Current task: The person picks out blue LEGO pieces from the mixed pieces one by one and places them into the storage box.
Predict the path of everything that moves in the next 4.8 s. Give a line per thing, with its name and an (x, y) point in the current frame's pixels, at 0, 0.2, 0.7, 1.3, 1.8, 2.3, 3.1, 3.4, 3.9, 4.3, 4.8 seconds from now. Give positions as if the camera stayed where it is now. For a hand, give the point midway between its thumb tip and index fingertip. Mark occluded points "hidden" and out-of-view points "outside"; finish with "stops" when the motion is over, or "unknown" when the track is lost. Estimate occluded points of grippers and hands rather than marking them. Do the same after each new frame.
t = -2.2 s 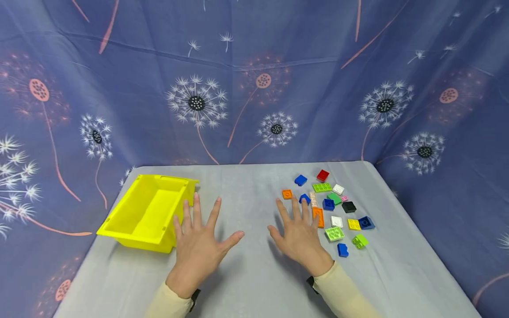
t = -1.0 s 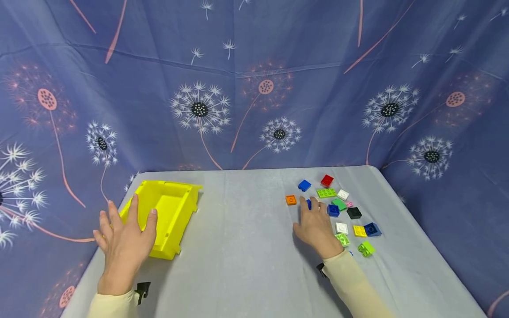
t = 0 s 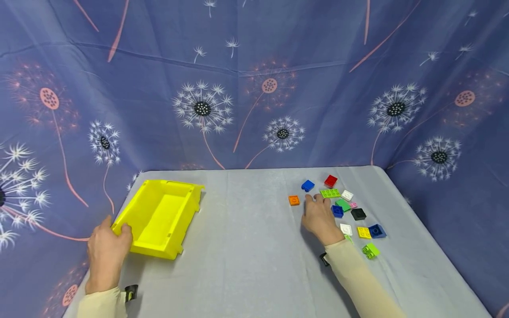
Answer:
small blue LEGO brick: hidden hidden hidden (305, 204) (296, 194) (272, 180) (219, 182) (195, 188) (166, 201) (159, 210) (147, 228)
right hand: (313, 207) (313, 207) (314, 209) (312, 208) (300, 194) (274, 180) (217, 184) (194, 188) (166, 203) (160, 213) (155, 218)

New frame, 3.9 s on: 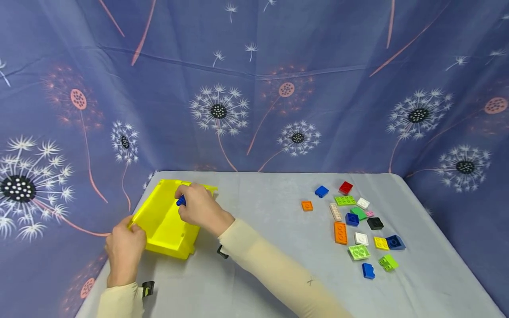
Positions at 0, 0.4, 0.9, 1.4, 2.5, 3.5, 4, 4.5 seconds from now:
small blue LEGO brick: (181, 201) (174, 209) (162, 227) stops
right hand: (181, 203) (175, 212) (170, 217) (175, 210) (249, 177) (300, 182) (316, 187) (320, 191)

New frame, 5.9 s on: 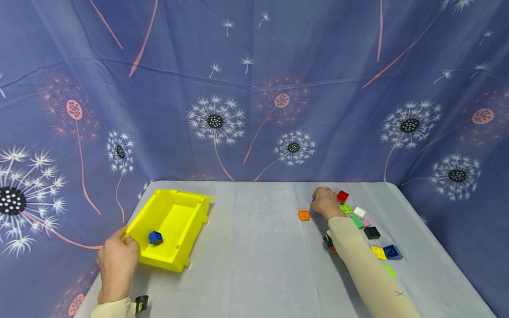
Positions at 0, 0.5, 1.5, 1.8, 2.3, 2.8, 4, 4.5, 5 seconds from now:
small blue LEGO brick: (314, 199) (313, 198) (302, 184) (294, 180) (277, 176) (252, 178) (192, 197) (177, 207) (171, 213)
right hand: (319, 203) (318, 202) (303, 185) (294, 180) (274, 177) (248, 181) (187, 198) (173, 209) (169, 215)

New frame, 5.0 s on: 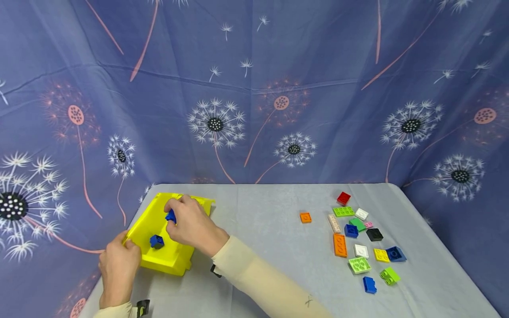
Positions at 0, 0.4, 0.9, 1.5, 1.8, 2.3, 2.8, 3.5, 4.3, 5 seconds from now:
small blue LEGO brick: (171, 216) (169, 219) (167, 221) (167, 223) (166, 226) (165, 231) hidden hidden (173, 242) (173, 242)
right hand: (169, 218) (169, 220) (167, 223) (167, 225) (166, 228) (166, 232) (165, 232) (166, 231) (173, 226) (188, 221)

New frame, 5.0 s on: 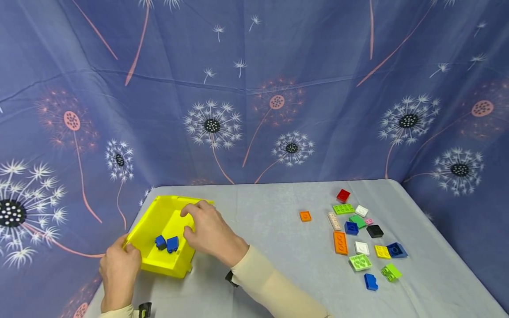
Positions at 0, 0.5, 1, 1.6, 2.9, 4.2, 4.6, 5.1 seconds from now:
right hand: (186, 223) (203, 219) (224, 216) (256, 212) (304, 207) (340, 209) (356, 215) (360, 226)

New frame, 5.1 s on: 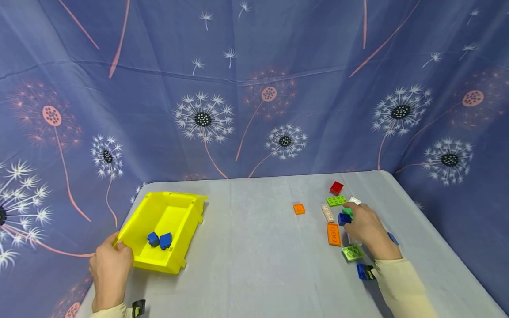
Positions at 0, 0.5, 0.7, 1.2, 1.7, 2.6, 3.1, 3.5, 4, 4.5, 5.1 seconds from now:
square blue LEGO brick: (344, 219) (344, 219) (344, 219) (341, 218) (340, 218) (343, 218) (344, 218) (343, 213) (335, 204) (312, 195) (282, 188)
right hand: (353, 218) (349, 222) (349, 222) (346, 223) (344, 224) (347, 226) (348, 223) (346, 218) (335, 207) (311, 196) (279, 190)

